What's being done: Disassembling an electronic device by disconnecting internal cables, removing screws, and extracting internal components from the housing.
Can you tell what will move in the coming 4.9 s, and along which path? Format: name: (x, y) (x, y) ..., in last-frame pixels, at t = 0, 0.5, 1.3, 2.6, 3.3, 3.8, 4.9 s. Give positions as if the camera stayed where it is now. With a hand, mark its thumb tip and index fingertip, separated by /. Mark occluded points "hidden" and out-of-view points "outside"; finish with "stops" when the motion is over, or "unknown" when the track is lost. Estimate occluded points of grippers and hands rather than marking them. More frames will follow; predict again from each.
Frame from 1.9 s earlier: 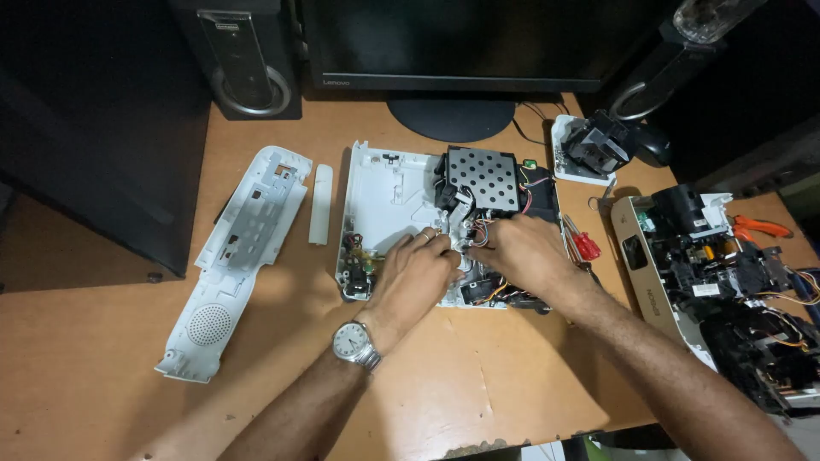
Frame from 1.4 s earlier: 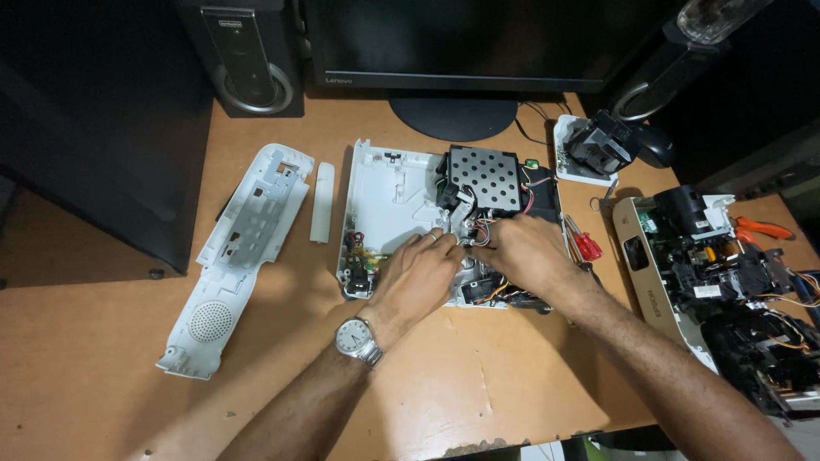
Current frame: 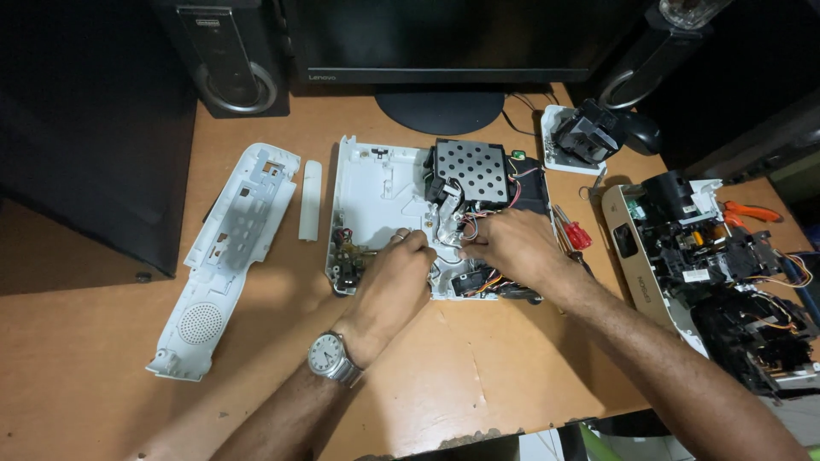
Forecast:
left hand: (423, 277)/(427, 267) (424, 270)/(430, 265) (425, 264)/(431, 262) (434, 291)/(428, 279) (436, 284)/(430, 283) (421, 269)/(424, 265) (424, 272)/(431, 269)

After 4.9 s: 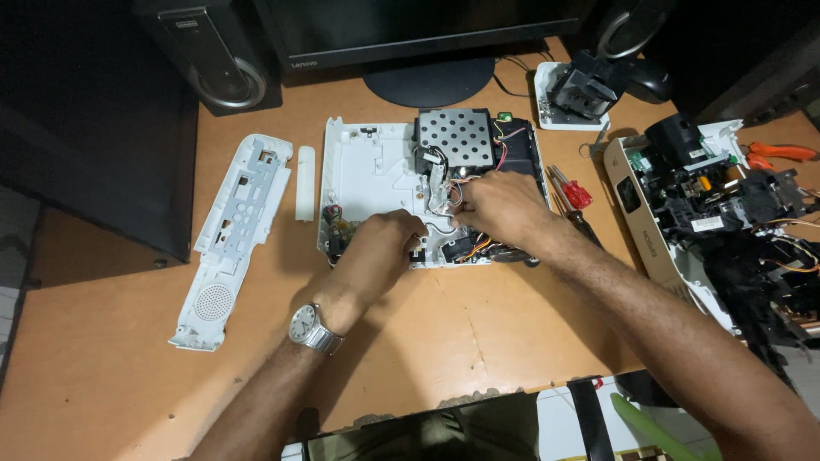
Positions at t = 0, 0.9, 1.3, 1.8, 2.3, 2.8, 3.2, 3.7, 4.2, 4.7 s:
left hand: (414, 241)/(422, 237) (411, 244)/(422, 242) (409, 234)/(426, 225) (406, 240)/(420, 232) (412, 239)/(420, 241) (406, 237)/(415, 239) (406, 241)/(420, 245) (406, 239)/(426, 244) (414, 232)/(433, 234) (433, 234)/(432, 247)

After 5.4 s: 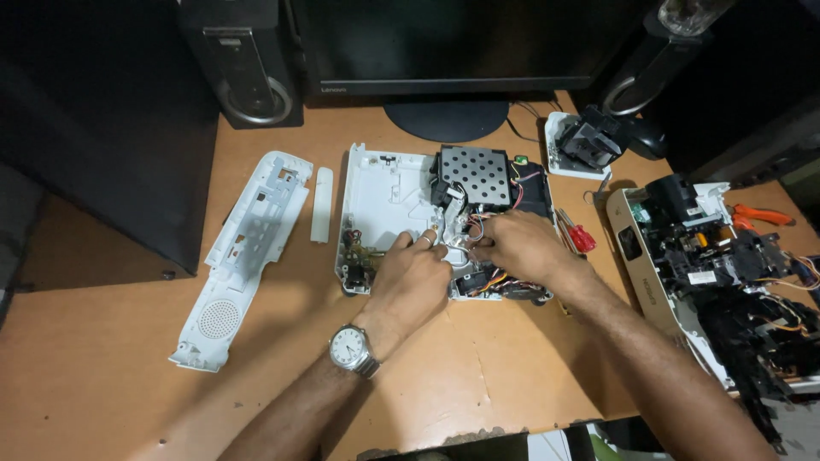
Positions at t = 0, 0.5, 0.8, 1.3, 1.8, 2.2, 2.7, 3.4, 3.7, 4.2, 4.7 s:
left hand: (444, 275)/(442, 282) (411, 272)/(437, 261) (369, 265)/(400, 252) (421, 251)/(433, 257) (419, 241)/(431, 243) (423, 244)/(438, 249) (417, 243)/(434, 252) (405, 247)/(433, 243) (419, 238)/(439, 238) (397, 243)/(431, 227) (293, 207)/(314, 183)
right hand: (475, 255)/(484, 255) (471, 260)/(474, 259) (471, 257)/(473, 255) (470, 258)/(466, 257) (474, 258)/(470, 256) (474, 257)/(468, 256) (474, 257)/(469, 254) (513, 248)/(504, 251) (536, 258)/(528, 257) (569, 199)/(571, 186) (560, 194)/(549, 182)

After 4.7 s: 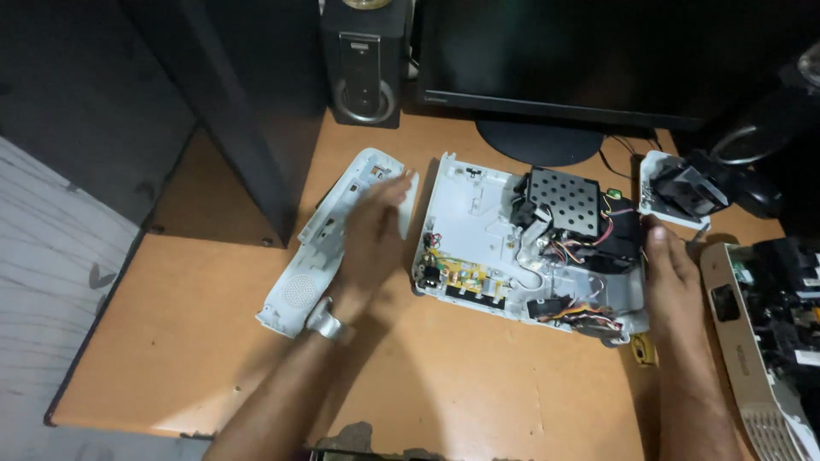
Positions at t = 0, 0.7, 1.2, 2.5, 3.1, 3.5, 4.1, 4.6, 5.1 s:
left hand: (391, 199)/(413, 180) (438, 202)/(445, 189) (450, 222)/(440, 209) (429, 217)/(434, 211) (410, 231)/(416, 226) (421, 223)/(429, 216) (417, 223)/(424, 218) (420, 217)/(424, 209) (520, 298)/(525, 277)
right hand: (658, 231)/(644, 218) (682, 241)/(644, 238) (695, 234)/(637, 220) (699, 247)/(645, 242) (689, 251)/(644, 240) (649, 257)/(652, 234) (575, 314)/(575, 301) (586, 308)/(586, 296) (584, 311)/(576, 293)

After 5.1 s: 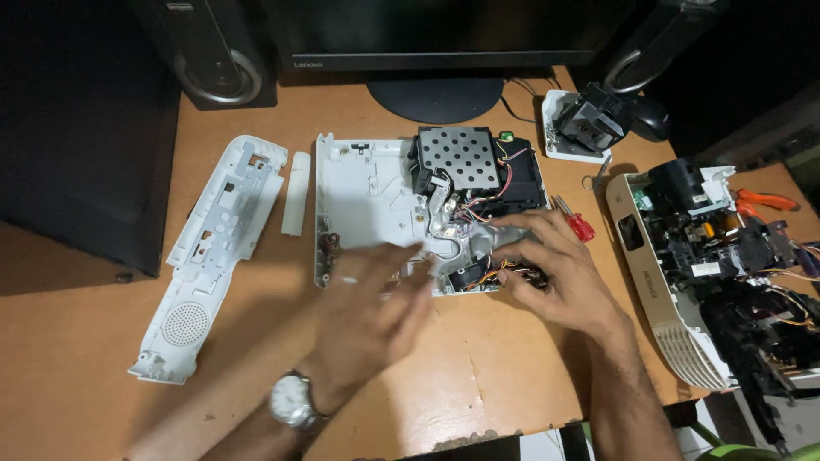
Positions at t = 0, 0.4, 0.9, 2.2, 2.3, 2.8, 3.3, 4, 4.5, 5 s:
left hand: (430, 286)/(429, 263) (484, 280)/(474, 274) (480, 278)/(481, 279) (479, 280)/(483, 280) (477, 284)/(485, 282) (480, 290)/(480, 280) (478, 291)/(472, 286) (473, 294)/(479, 277) (476, 300)/(499, 269) (468, 306)/(492, 265)
right hand: (503, 278)/(493, 260) (499, 273)/(503, 267) (498, 267)/(501, 264) (500, 262)/(505, 259) (501, 259)/(505, 258) (493, 260)/(498, 253) (494, 267)/(510, 272) (494, 251)/(501, 257) (495, 246)/(500, 243) (562, 223)/(567, 227)

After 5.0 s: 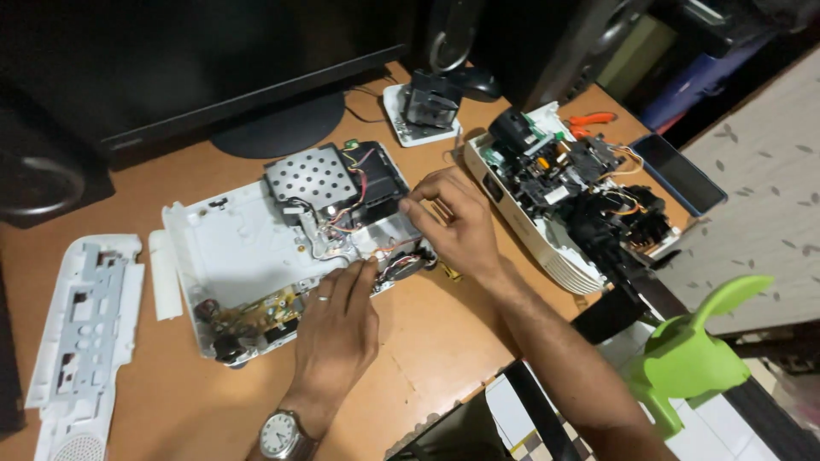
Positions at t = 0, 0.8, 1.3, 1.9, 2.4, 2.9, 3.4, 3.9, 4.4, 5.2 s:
black plastic duct assembly with wires: (615, 224) (615, 224) (615, 224) (615, 224) (615, 224) (619, 230) (630, 224) (458, 216) (164, 260) (166, 250)
left hand: (368, 306)/(373, 261) (374, 320)/(372, 265) (412, 354)/(430, 327) (412, 360)/(428, 335) (416, 372)/(427, 337) (408, 359)/(427, 333) (411, 356)/(426, 333) (326, 326)/(345, 303) outside/(101, 175) (112, 217)/(112, 204)
right hand: (403, 202)/(410, 203) (605, 256)/(607, 245) unknown

